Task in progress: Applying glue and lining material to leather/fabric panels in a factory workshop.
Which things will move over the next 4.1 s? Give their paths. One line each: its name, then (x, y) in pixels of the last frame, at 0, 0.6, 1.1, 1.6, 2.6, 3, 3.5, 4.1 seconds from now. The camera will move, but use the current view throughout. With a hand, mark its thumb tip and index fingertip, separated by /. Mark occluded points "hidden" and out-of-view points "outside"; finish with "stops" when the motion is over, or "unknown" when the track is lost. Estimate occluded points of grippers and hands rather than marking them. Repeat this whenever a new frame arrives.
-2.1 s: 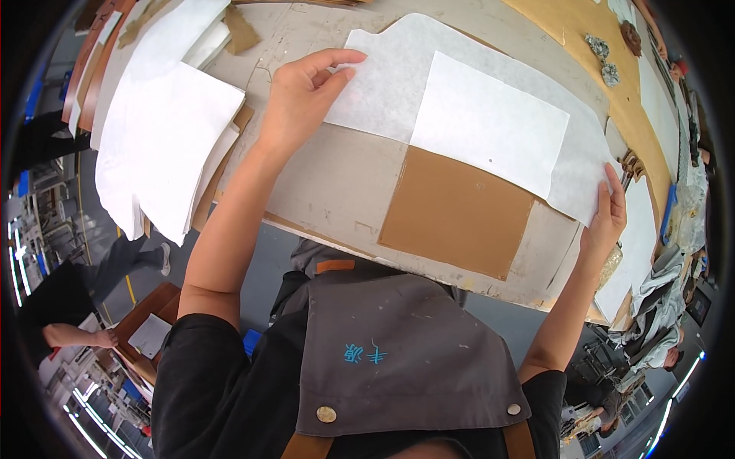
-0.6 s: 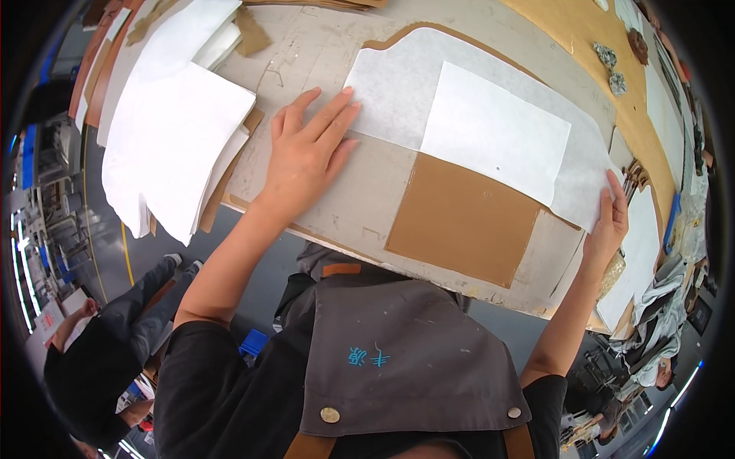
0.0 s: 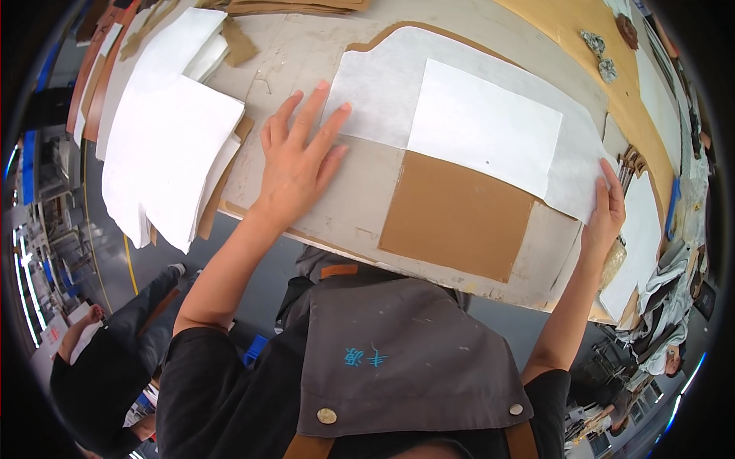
left hand: (335, 146)/(346, 110) (378, 172)/(401, 136) (505, 201)/(530, 182) (504, 209)/(524, 195) (550, 187)/(569, 169) (550, 183)/(568, 165) (518, 165)/(543, 128) (368, 135)/(356, 82)
right hand: (599, 180)/(600, 163) (594, 181)/(594, 163) (572, 185)/(579, 168) (565, 189)/(577, 168) (550, 236)/(559, 211) (548, 238)/(558, 211) (571, 222)/(583, 200) (556, 184)/(574, 157)

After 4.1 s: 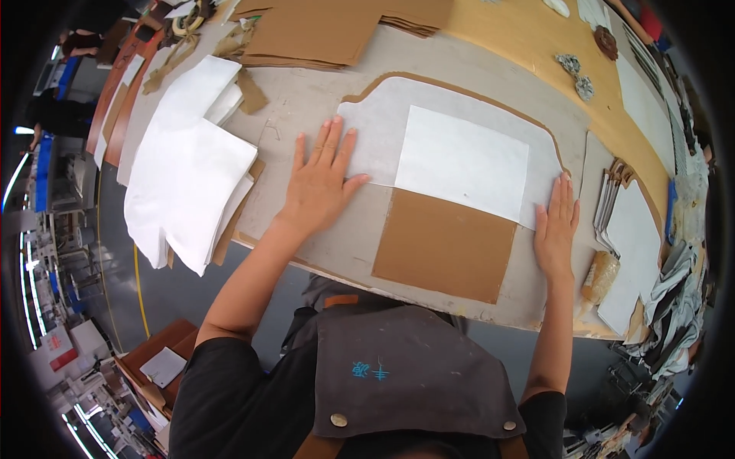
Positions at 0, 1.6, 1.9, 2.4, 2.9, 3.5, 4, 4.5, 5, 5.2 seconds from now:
white T-shaped lining sheet: (459, 158) (459, 177) stops
left hand: (363, 175)/(350, 128) (375, 258)/(395, 252) (369, 276)/(381, 267) (388, 249)/(405, 222) (423, 246)/(451, 210) (420, 163)/(426, 116) (412, 142)/(409, 97) (417, 121)/(419, 88) (428, 112)/(431, 81) (404, 113)/(403, 77)
right hand: (542, 206)/(558, 178) (505, 286)/(502, 271) (503, 297)/(497, 280) (497, 266)/(498, 236) (494, 257)/(501, 221) (524, 181)/(535, 147) (530, 167)/(541, 135) (516, 153)/(526, 122) (488, 141)/(496, 108) (511, 153)/(520, 122)

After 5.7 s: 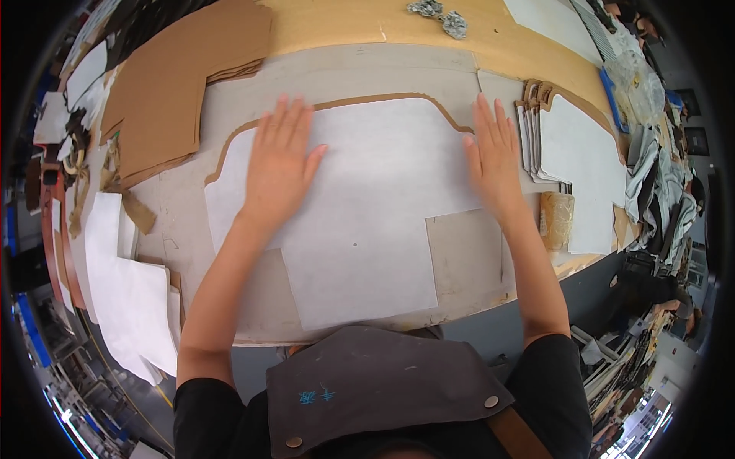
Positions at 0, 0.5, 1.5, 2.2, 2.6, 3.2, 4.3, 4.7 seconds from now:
brown T-shaped leather panel: (342, 102) (342, 102) (342, 102) (342, 102) (342, 102) (342, 102) (326, 106) (342, 101)
left hand: (315, 144)/(304, 104) (428, 151)/(430, 118) (393, 133)/(398, 108) (245, 188)/(222, 156) (253, 172)/(230, 140) (226, 184)/(209, 159) (227, 171)/(216, 157) (315, 143)/(318, 117)
right hand: (467, 139)/(479, 104) (452, 177)/(458, 142) (425, 149)/(427, 114) (439, 145)/(438, 109) (426, 133)/(424, 96) (464, 124)/(465, 96) (433, 132)/(425, 112) (509, 168)/(516, 140)

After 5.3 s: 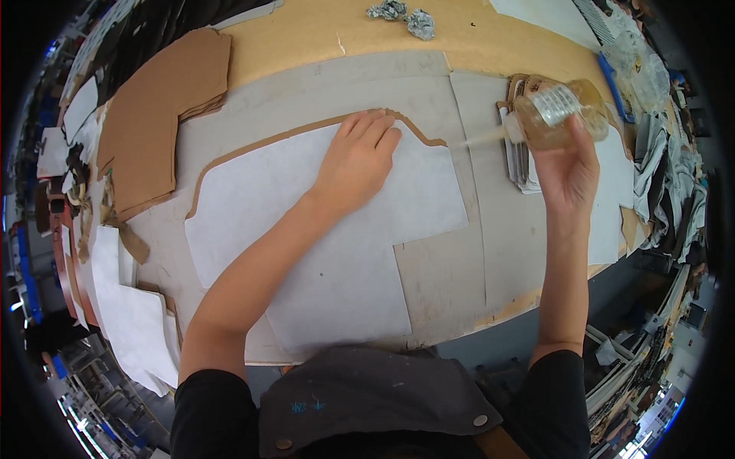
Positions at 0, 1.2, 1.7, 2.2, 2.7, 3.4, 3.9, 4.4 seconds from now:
white T-shaped lining sheet: (327, 232) (327, 232) (327, 232) (327, 232) (327, 232) (305, 233) (374, 222) (601, 173)
brown T-shaped leather panel: (301, 130) (301, 130) (301, 130) (301, 130) (301, 130) (276, 140) (354, 112) (607, 102)
glue squeeze bottle: (556, 116) (453, 57) (505, 61) (546, 211) (546, 227) (545, 250) stops
left hand: (381, 147)/(394, 134) (385, 163)/(391, 147) (384, 156)/(390, 131) (350, 143)/(342, 110) (304, 143)/(299, 127) (186, 169)/(202, 180) (216, 204)/(221, 193) (541, 142)/(533, 139)
right hand: (572, 119)/(564, 94) (428, 67)/(470, 45) (500, 58)/(500, 52) (546, 203)/(557, 179) (501, 190)/(521, 155) (462, 145)/(459, 147) (515, 191)/(508, 185) (655, 186)/(654, 185)

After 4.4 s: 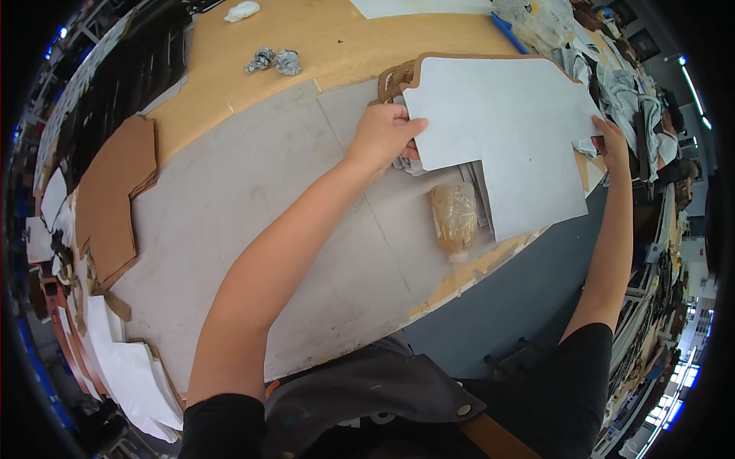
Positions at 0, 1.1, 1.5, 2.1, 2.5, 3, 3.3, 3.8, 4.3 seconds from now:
white T-shaped lining sheet: (517, 129) (497, 128) stops
glue squeeze bottle: (455, 218) (455, 218) (455, 218) (464, 184) (301, 163) (371, 206) (394, 220) (336, 138) (315, 77)
brown T-shaped leather panel: (110, 195) (110, 195) (116, 197) (182, 227) (267, 252) stops
left hand: (424, 123)/(420, 123) (142, 238)/(139, 235) (144, 236)/(137, 231) (258, 276)/(252, 273) (362, 324)/(358, 320) (288, 288)/(298, 280) (275, 283)/(278, 269) (212, 324)/(205, 312) (219, 331)/(204, 311)
right hand: (593, 118)/(593, 118) (485, 164)/(485, 139) (485, 176)/(488, 151) (490, 193)/(483, 160) (350, 145)/(344, 117) (385, 196)/(362, 177) (413, 209)/(382, 191) (367, 119)/(323, 121) (349, 72)/(309, 67)

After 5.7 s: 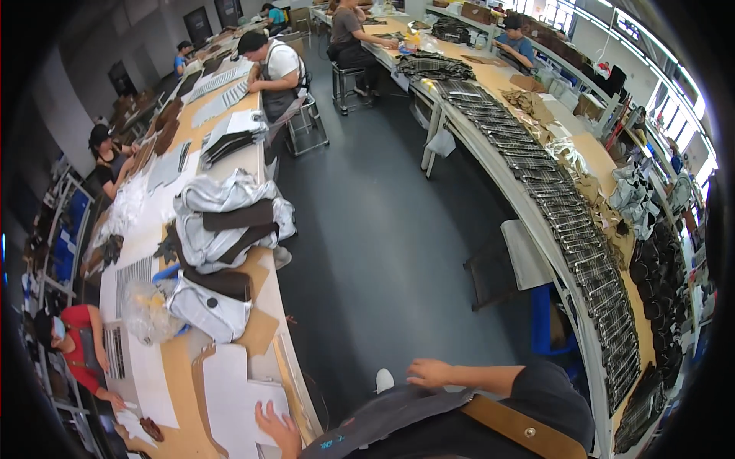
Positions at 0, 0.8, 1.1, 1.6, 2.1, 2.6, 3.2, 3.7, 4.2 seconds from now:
bunch of plaid fabric panels: (469, 98) (469, 98) (469, 98) (469, 98) (469, 98) (484, 110) (485, 110) (493, 122) (509, 138)
left hand: (284, 423)/(268, 409) (361, 167)/(369, 157) (421, 131)/(429, 124) (435, 106)/(441, 103) (468, 107)/(477, 112) (482, 123)/(491, 130) (491, 123)/(490, 124) (500, 136)/(500, 140) (511, 151)/(517, 164)
right hand: (406, 384)/(405, 376) (451, 252)/(452, 254) (468, 212)/(468, 214) (473, 136)/(474, 136) (460, 119)/(462, 122) (461, 124)/(471, 130) (454, 120)/(457, 125) (461, 129)/(462, 138) (479, 145)/(490, 159)

